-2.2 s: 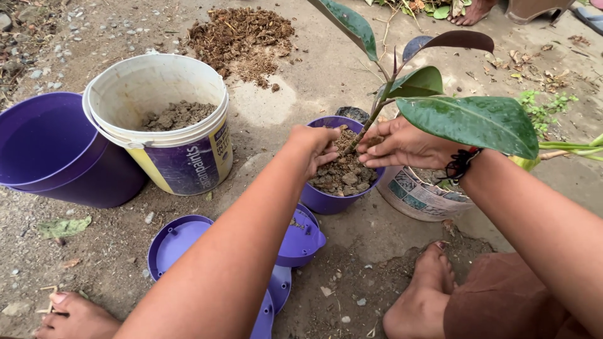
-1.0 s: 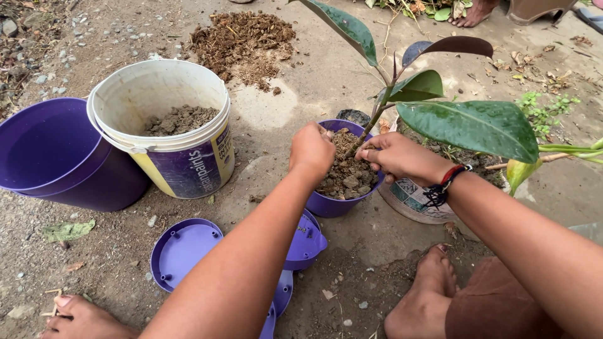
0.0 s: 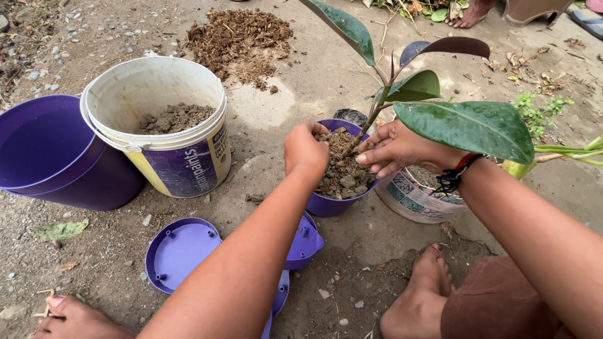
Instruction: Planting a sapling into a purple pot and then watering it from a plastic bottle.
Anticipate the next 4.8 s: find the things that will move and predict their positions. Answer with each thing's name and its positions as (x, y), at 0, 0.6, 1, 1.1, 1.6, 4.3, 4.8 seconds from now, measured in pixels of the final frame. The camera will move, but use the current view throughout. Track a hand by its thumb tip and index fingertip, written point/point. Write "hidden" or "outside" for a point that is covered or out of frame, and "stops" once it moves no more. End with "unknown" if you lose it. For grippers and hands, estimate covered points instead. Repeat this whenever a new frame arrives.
left hand: (323, 144)/(323, 133) (336, 137)/(327, 134) (328, 146)/(331, 132) (327, 146)/(332, 138) (333, 142)/(321, 115) (401, 135)/(352, 85) (313, 83)/outside
right hand: (364, 157)/(361, 153) (355, 167)/(361, 168) (376, 174)/(360, 164) (377, 178)/(359, 167) (360, 158)/(363, 157) unknown

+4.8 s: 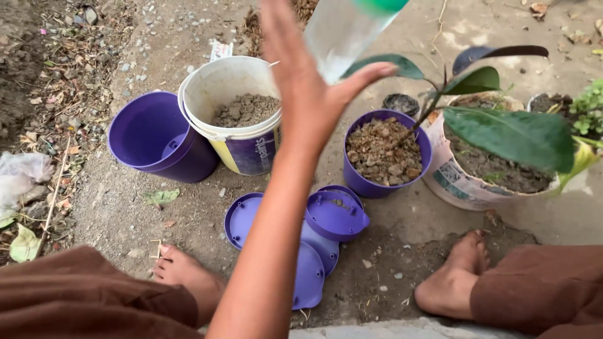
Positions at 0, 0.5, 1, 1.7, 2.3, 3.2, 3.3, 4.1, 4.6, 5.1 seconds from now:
clear plastic water bottle with green label: (356, 21) (312, 101) (300, 156) (324, 200) (327, 182) (350, 201) (369, 214) (417, 231) (418, 234) (431, 235)
small green bottle cap: hidden hidden (278, 45) (282, 99) (287, 103) (293, 90) (303, 107) (288, 209) (283, 208) (274, 207)
left hand: (394, 78)/outside (346, 108)/(281, 39) (299, 104)/(291, 91) (283, 90)/(311, 99) (310, 99)/(308, 93) (297, 67)/(315, 87) (305, 86)/(314, 114) (291, 197)/(287, 202) (332, 132)/(327, 132) (370, 119)/(376, 114)
right hand: (520, 46)/(505, 47) (307, 30)/(307, 29) (295, 148)/(303, 106) (333, 179)/(299, 173) (305, 180)/(320, 135) (326, 191)/(347, 144) (345, 203)/(363, 157) (393, 218)/(411, 177) (400, 216)/(414, 188) (407, 217)/(424, 191)

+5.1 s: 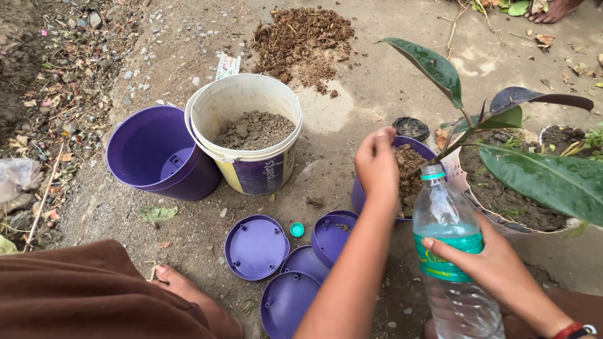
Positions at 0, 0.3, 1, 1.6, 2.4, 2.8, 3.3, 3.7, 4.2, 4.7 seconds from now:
clear plastic water bottle with green label: (452, 262) (461, 261) (477, 257) (482, 255) (490, 254) (490, 258) (502, 258) (504, 258) (489, 256) (494, 247)
left hand: (388, 136)/(394, 131) (373, 144)/(389, 146) (383, 139)/(399, 148) (424, 119)/(422, 123) (383, 140)/(401, 151) (385, 142)/(404, 156) (395, 135)/(417, 146) (429, 128)/(437, 130) (390, 135)/(408, 144) (391, 125)/(408, 137)
right hand: (428, 242)/(443, 213) (437, 249)/(451, 210) (444, 251)/(460, 203) (456, 241)/(478, 180) (449, 251)/(469, 192) (452, 253)/(474, 199) (467, 245)/(490, 197) (475, 244)/(500, 186) (452, 245)/(460, 198) (451, 239)/(453, 196)

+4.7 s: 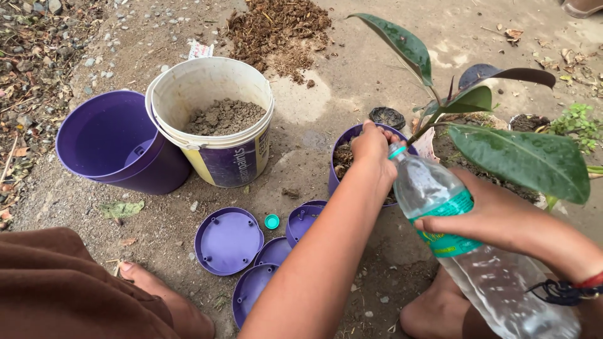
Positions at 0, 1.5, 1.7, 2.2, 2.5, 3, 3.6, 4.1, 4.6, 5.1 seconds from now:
clear plastic water bottle with green label: (458, 232) (478, 232) (493, 236) (499, 239) (503, 236) (489, 237) (479, 231) (487, 228) (476, 228) (478, 229)
left hand: (366, 119)/(382, 130) (410, 141)/(397, 135) (385, 147)/(397, 148) (405, 148)/(409, 144) (407, 143)/(413, 138) (378, 121)/(400, 122) (378, 120)/(392, 124) (392, 108)/(406, 110) (369, 111)/(386, 122) (365, 121)/(382, 129)
right hand: (419, 224)/(422, 185) (447, 220)/(465, 180) (450, 232)/(458, 186) (462, 229)/(473, 187) (471, 225)/(487, 176) (443, 230)/(458, 174) (443, 222)/(456, 175) (442, 219)/(454, 180) (430, 223)/(443, 183) (438, 226)/(453, 179)

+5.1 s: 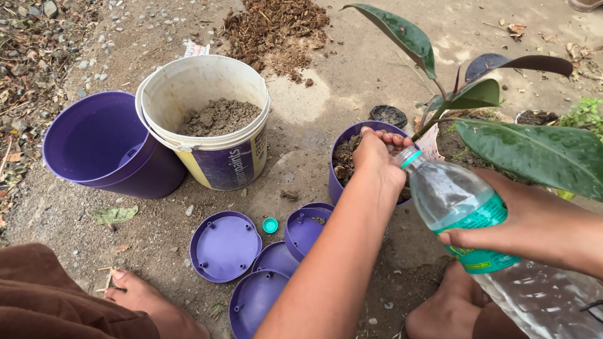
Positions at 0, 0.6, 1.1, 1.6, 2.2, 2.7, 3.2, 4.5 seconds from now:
clear plastic water bottle with green label: (482, 241) (491, 241) (490, 241) (499, 254) (500, 249) (486, 231) (414, 183) (343, 194)
left hand: (363, 128)/(381, 136) (361, 99)/(386, 108) (367, 145)/(387, 146) (378, 141)/(398, 151) (377, 90)/(401, 94) (414, 102)/(418, 128) (426, 235)/(392, 166) (354, 212)/(336, 174)
right hand: (440, 238)/(455, 188) (450, 232)/(456, 185) (448, 240)/(458, 192) (458, 258)/(468, 201) (465, 244)/(477, 193) (456, 220)/(471, 181) (431, 156)/(412, 141) (431, 91)/(398, 97)

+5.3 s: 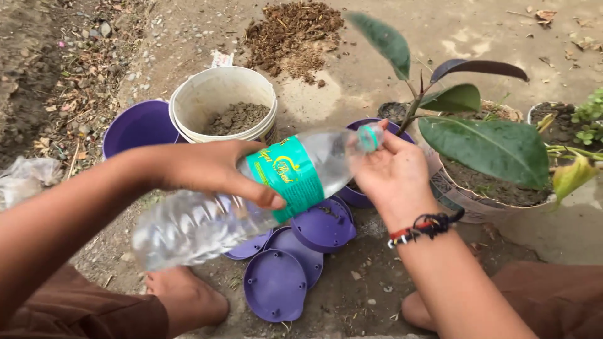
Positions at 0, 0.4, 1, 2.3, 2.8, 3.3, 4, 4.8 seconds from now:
clear plastic water bottle with green label: (269, 186) (261, 183) (256, 138) (278, 74) (278, 73) (286, 72) (279, 59) (293, 73)
left hand: (275, 207)/(273, 176) (269, 199)/(268, 166) (250, 159)/(273, 117) (308, 97)/(292, 65) (315, 102)/(283, 52) (319, 84)/(295, 42) (302, 57)/(288, 33) (331, 70)/(307, 53)
right hand: (384, 127)/(384, 124) (377, 119)/(382, 113) outside (403, 15)/(403, 4) (397, 29)/(402, 19) (406, 22)/(396, 6) outside outside

